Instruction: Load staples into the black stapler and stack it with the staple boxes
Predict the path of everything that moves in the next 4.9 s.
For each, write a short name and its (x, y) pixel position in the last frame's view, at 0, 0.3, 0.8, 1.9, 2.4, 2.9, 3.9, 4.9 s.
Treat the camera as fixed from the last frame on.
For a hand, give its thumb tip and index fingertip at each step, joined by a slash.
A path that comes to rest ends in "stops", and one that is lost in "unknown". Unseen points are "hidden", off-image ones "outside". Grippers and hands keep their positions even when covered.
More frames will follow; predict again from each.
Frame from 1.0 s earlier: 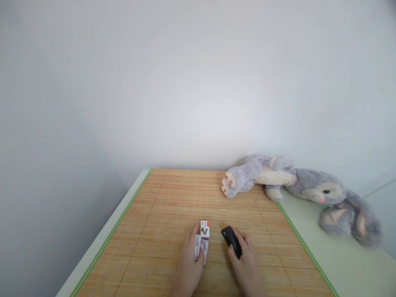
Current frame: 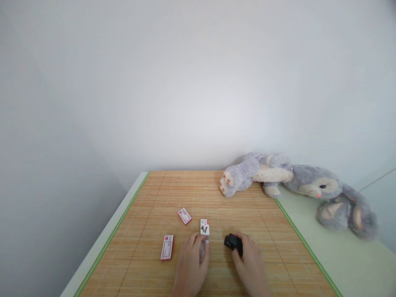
black stapler: (233, 243) (228, 241) (208, 233) (223, 235) stops
red and white staple box with gray picture: (203, 249) (207, 248) (208, 277) (214, 259) (215, 257) (206, 253) (199, 256) (210, 256)
left hand: (204, 244)/(208, 236) (205, 260)/(208, 241) (202, 262)/(197, 238) (214, 270)/(213, 255) (206, 268)/(206, 250) (203, 266)/(199, 237) (200, 264)/(198, 252) (208, 267)/(206, 245)
right hand: (237, 249)/(233, 237) (222, 241)/(226, 238) (206, 227)/(207, 225) (227, 253)/(222, 262) (222, 251)/(223, 265) (212, 237)/(211, 238) (208, 258)/(204, 260) (219, 265)/(214, 253)

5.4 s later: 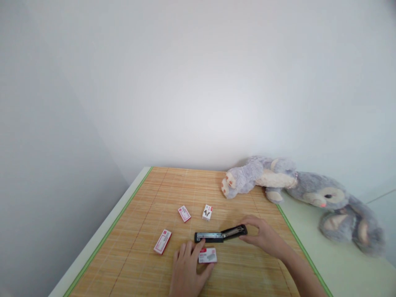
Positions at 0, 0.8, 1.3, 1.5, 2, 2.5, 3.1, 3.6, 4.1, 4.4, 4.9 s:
black stapler: (221, 235) (215, 240) (225, 228) (233, 241) (233, 241) (181, 253) (164, 241) (165, 235) stops
red and white staple box with gray picture: (208, 255) (170, 250) (186, 239) (187, 234) (173, 249) (172, 246) (160, 237) (159, 234) stops
larger pink-bordered staple box: (163, 241) (163, 239) (177, 229) (178, 226) (170, 236) (165, 240) hidden hidden hidden (148, 233) (148, 233)
small pink-bordered staple box: (184, 214) (184, 214) (184, 214) (184, 214) (176, 222) (168, 221) (157, 216) stops
small white box with black picture: (207, 212) (207, 212) (207, 212) (207, 212) (183, 225) (174, 222) (164, 217) stops
left hand: (210, 263)/(206, 241) (173, 250)/(166, 244) (186, 238)/(186, 219) (186, 234)/(187, 217) (173, 249)/(175, 227) (169, 241)/(167, 226) (157, 232)/(159, 217) (155, 230)/(158, 216) (153, 230)/(155, 215) (193, 255)/(198, 238) (201, 263)/(205, 239)
right hand: (241, 237)/(238, 229) (215, 245)/(213, 240) (224, 228)/(224, 220) (218, 220)/(218, 202) (190, 229)/(183, 217) (179, 216)/(176, 207) (172, 207)/(167, 206) (205, 217)/(202, 211) unknown

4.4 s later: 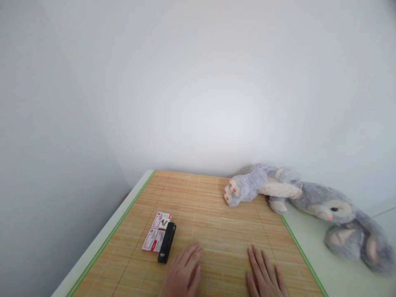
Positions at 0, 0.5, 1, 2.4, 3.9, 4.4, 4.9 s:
black stapler: (167, 243) (167, 243) (167, 243) (167, 243) (167, 240) (206, 238) (208, 233)
left hand: (194, 267)/(201, 248) (203, 275)/(207, 249) stops
right hand: (249, 274)/(249, 250) (249, 275)/(249, 251) (249, 275)/(250, 252) (250, 275)/(251, 251) (171, 240)/(181, 226) (210, 245)/(202, 233) (217, 232)/(215, 224)

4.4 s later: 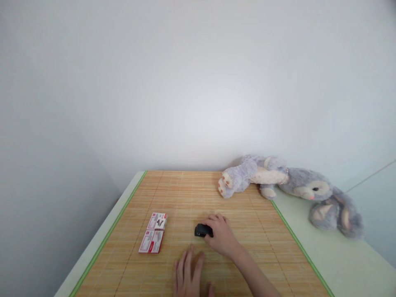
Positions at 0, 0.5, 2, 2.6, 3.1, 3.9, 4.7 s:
black stapler: (204, 231) (206, 226) (216, 226) stops
red and white staple box with gray picture: (157, 241) (157, 241) (210, 249) (199, 251) (205, 250) stops
left hand: (201, 279)/(201, 250) (199, 257)/(199, 233) (203, 259)/(203, 246) (202, 260)/(201, 247) (204, 260)/(203, 247) (199, 250)/(199, 240) (199, 239)/(198, 228)
right hand: (208, 237)/(200, 227) (214, 224)/(211, 217) (220, 258)/(216, 242) (204, 252)/(203, 254) (215, 246)/(215, 250) (214, 257)/(210, 244) (207, 230)/(205, 229)

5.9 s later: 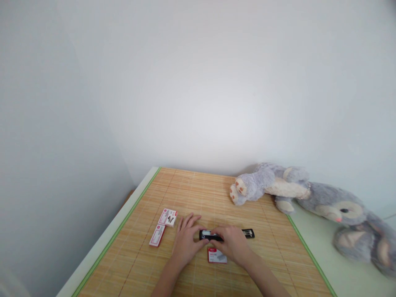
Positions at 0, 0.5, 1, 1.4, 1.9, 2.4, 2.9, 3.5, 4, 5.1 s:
black stapler: (224, 234) (223, 233) (213, 234) (212, 233) (232, 236) (231, 250) stops
larger pink-bordered staple box: (157, 235) (157, 235) (157, 235) (157, 235) (157, 235) (157, 235) (172, 242) (222, 260) (221, 258) hidden
small pink-bordered staple box: (164, 217) (164, 217) (164, 217) (164, 217) (164, 217) (164, 217) (164, 217) (164, 217) (163, 216) (223, 256)
left hand: (208, 242)/(207, 231) (207, 242)/(207, 231) (207, 242)/(205, 231) (207, 242)/(205, 232) (209, 273)/(221, 247) (221, 271)/(217, 242) (177, 249)/(172, 234) (225, 280)/(228, 249) (167, 221)/(172, 206) (219, 260)/(218, 230)
right hand: (214, 241)/(212, 236) (256, 234)/(251, 227) (228, 240)/(223, 222) (214, 239)/(210, 231) (233, 242)/(231, 236) (233, 264)/(232, 251) (235, 265)/(233, 252) (236, 264)/(232, 252) (235, 264)/(233, 253) (235, 267)/(235, 250)

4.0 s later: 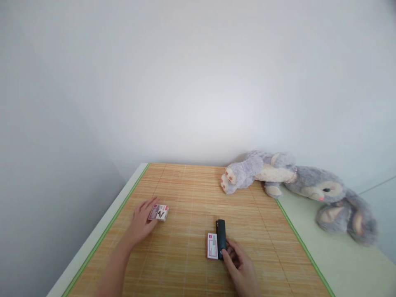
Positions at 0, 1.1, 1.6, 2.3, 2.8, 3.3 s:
black stapler: (222, 238) (223, 238) (223, 239) (223, 239) (273, 233) (273, 233)
small pink-bordered staple box: (154, 212) (214, 243) (214, 244) (215, 246) (263, 234) (266, 237)
small white box with black picture: (162, 213) (162, 213) (189, 216) (213, 227) (255, 220) (256, 220)
left hand: (157, 217)/(162, 201) (209, 248)/(208, 220) (190, 209)/(189, 209) (213, 234)/(207, 221) (267, 241)/(250, 218) (258, 250)/(253, 219)
right hand: (225, 251)/(224, 240) (225, 254)/(226, 237) (219, 265)/(227, 227) (220, 259)/(220, 226) (273, 253)/(263, 225) (275, 254)/(265, 225)

